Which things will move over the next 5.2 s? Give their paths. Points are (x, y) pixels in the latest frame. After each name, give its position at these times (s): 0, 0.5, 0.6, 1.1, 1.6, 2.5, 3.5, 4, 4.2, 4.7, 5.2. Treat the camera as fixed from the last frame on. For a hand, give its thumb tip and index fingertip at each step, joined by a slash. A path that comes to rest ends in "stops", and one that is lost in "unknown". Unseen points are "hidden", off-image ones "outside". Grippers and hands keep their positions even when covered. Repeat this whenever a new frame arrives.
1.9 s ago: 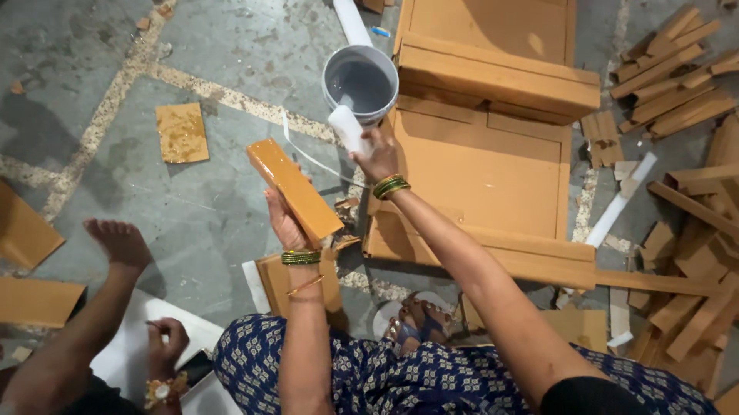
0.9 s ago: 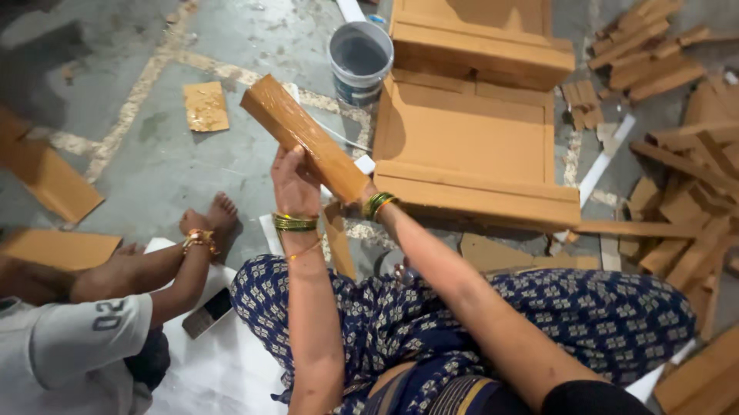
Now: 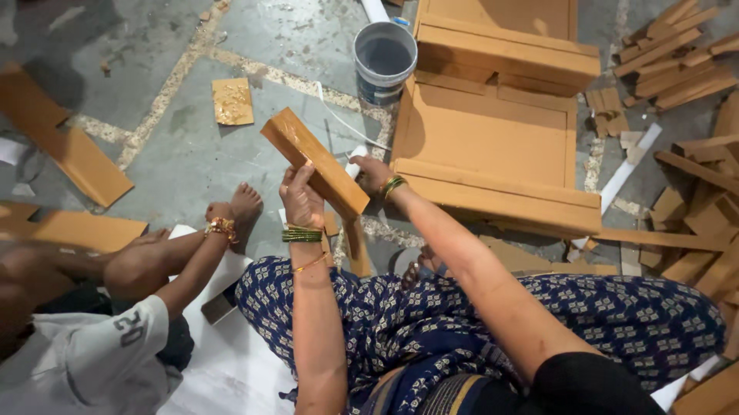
short folded brown cardboard strip: (315, 163) (351, 162) (367, 162) (432, 152) (499, 133) (532, 119) (526, 158) (519, 171) (519, 173) (535, 190) (530, 203)
short white foam block: (356, 161) (345, 169) (342, 170) (331, 178) stops
left hand: (309, 164)/(305, 156) (347, 163)/(342, 151) (367, 163)/(361, 150) (439, 156)/(428, 143) (506, 136)/(489, 127) (501, 151)/(496, 135) (516, 167)/(522, 140) (504, 179)/(503, 158) (511, 180)/(506, 158) (516, 188)/(514, 184) (491, 209)/(503, 202)
right hand: (344, 176)/(340, 156) (362, 169)/(358, 151) (377, 176)/(376, 154) (436, 170)/(448, 157) (490, 148)/(507, 145) (525, 130)/(536, 121) (534, 177)/(543, 160) (530, 184)/(537, 170) (529, 185)/(538, 173) (563, 201)/(556, 185) (577, 218)/(563, 204)

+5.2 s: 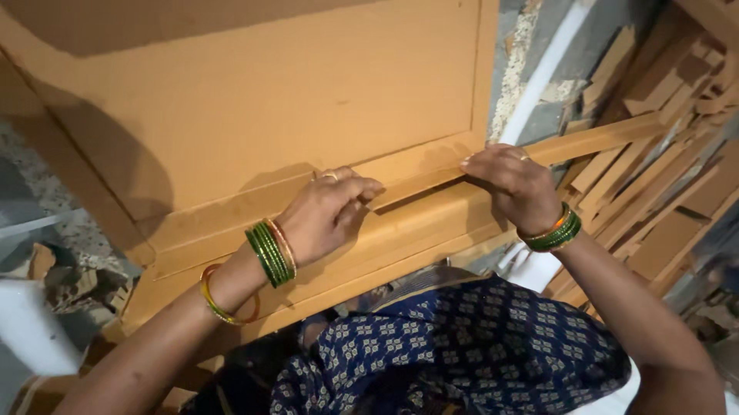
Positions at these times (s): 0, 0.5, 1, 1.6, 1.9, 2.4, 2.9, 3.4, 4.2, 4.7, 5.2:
short folded brown cardboard strip: (418, 173) (410, 176) (409, 174) (411, 165) (414, 159) (420, 149) (406, 164) (400, 161) (405, 161) (399, 154) (405, 143)
left hand: (361, 209)/(377, 191) (339, 218)/(360, 186) (354, 207)/(361, 187) (343, 204)/(356, 172) (360, 194)/(372, 152) (352, 162)/(368, 148) (335, 174)/(348, 156) (348, 158)/(338, 153) (374, 137)/(338, 149) (391, 125)/(361, 137) (393, 109)/(355, 116)
right hand: (486, 175)/(467, 165) (483, 185)/(455, 175) (476, 183)/(449, 173) (433, 201)/(437, 161) (517, 99)/(447, 110) (460, 156)/(453, 147) (414, 173)/(422, 165) (405, 161)/(414, 149) (375, 136)/(389, 136) (410, 123)/(426, 133) (420, 91)/(425, 103)

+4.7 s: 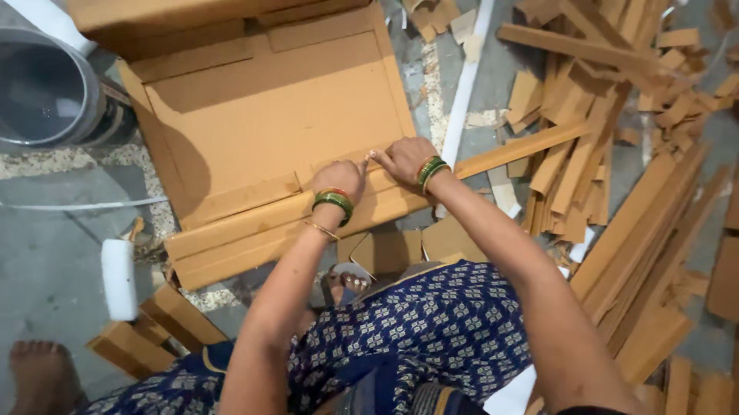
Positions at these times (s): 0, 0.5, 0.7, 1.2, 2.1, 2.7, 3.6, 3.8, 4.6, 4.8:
left hand: (365, 161)/(350, 177) (362, 149)/(346, 165) (346, 148)/(333, 162) (335, 147)/(331, 166) (301, 166)/(283, 179) (240, 175)/(241, 187) (232, 185)/(216, 201) (232, 179)/(222, 197) (248, 177)/(236, 196) (272, 179)/(261, 196)
right hand: (372, 153)/(395, 166) (376, 132)/(393, 149) (376, 129)/(396, 151) (362, 158)/(382, 159) (297, 171)/(316, 171) (245, 184)/(270, 176) (231, 196)/(263, 196) (242, 192)/(266, 186) (267, 162)/(290, 176) (295, 175)/(327, 182)

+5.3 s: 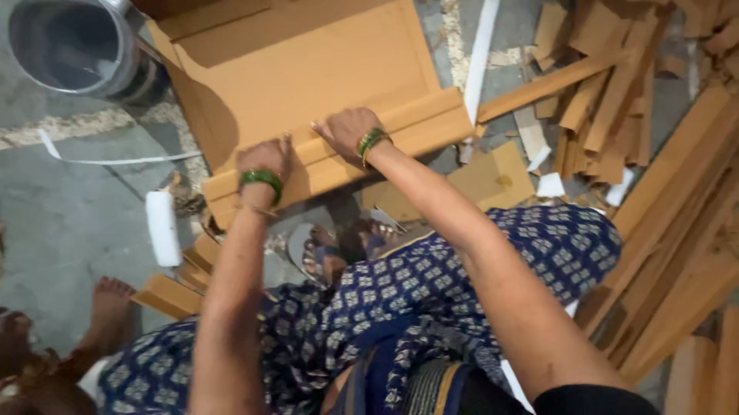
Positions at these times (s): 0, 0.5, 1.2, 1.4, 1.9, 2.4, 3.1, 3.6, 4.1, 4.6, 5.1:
left hand: (291, 134)/(280, 150) (324, 135)/(313, 156) (373, 112)/(358, 134) (376, 117)/(360, 139) (372, 99)/(352, 123) (389, 131)/(355, 140) (418, 141)/(398, 119) (429, 136)/(407, 114) (393, 108)/(368, 117) (398, 137)/(361, 142) (393, 115)/(362, 133)
right hand: (315, 122)/(339, 132) (331, 130)/(350, 137) (376, 116)/(391, 124) (376, 120)/(388, 124) (377, 102)/(389, 108) (391, 109)/(417, 119) (401, 101)/(420, 112) (402, 98)/(431, 112) (406, 91)/(429, 96) (400, 107)/(420, 119) (390, 111)/(399, 110)

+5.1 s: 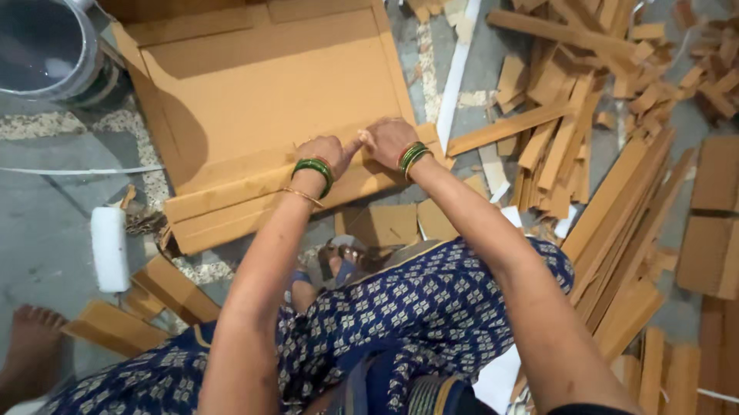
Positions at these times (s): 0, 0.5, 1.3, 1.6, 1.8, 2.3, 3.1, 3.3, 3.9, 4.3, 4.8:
left hand: (368, 142)/(336, 156) (367, 138)/(340, 137) (298, 208)/(305, 181) (311, 222)/(308, 168) (321, 215)/(329, 162) (318, 214)/(320, 160) (351, 181)/(355, 143) (343, 209)/(339, 146) (308, 187)/(280, 133) (222, 196)/(174, 161) (217, 186)/(181, 157)
right hand: (365, 137)/(373, 137) (361, 146)/(372, 136) (355, 196)/(341, 161) (353, 201)/(340, 148) (371, 199)/(351, 148) (366, 190)/(345, 147) (383, 179)/(364, 142) (393, 179)/(378, 131) (406, 169)/(402, 118) (396, 155)/(405, 108) (353, 162)/(373, 116)

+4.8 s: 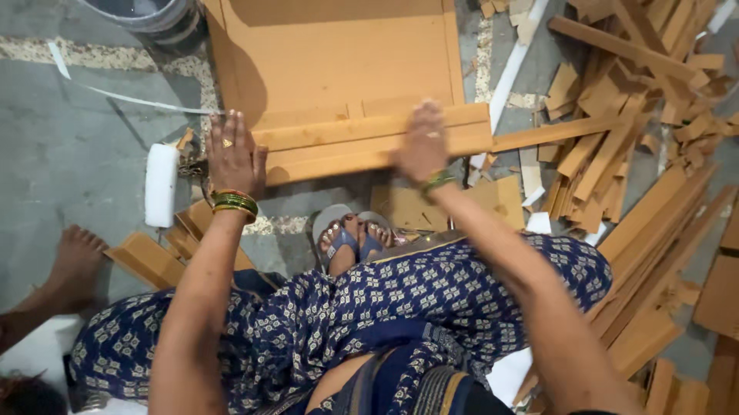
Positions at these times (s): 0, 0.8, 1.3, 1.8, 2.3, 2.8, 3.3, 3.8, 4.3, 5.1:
left hand: (265, 146)/(236, 112) (256, 132)/(216, 105) (239, 134)/(198, 109) (233, 128)/(203, 104) (231, 123)/(197, 96) (247, 121)/(200, 96) (410, 145)/(374, 104) (307, 162)/(301, 114) (305, 167)/(293, 116) (237, 119)/(232, 90)
right hand: (394, 145)/(422, 102) (379, 128)/(407, 94) (399, 142)/(416, 95) (297, 192)/(293, 145) (274, 157)/(285, 107) (427, 107)/(460, 73) (431, 108)/(449, 81) (424, 120)/(445, 93) (428, 121)/(446, 95) (432, 139)/(451, 111)

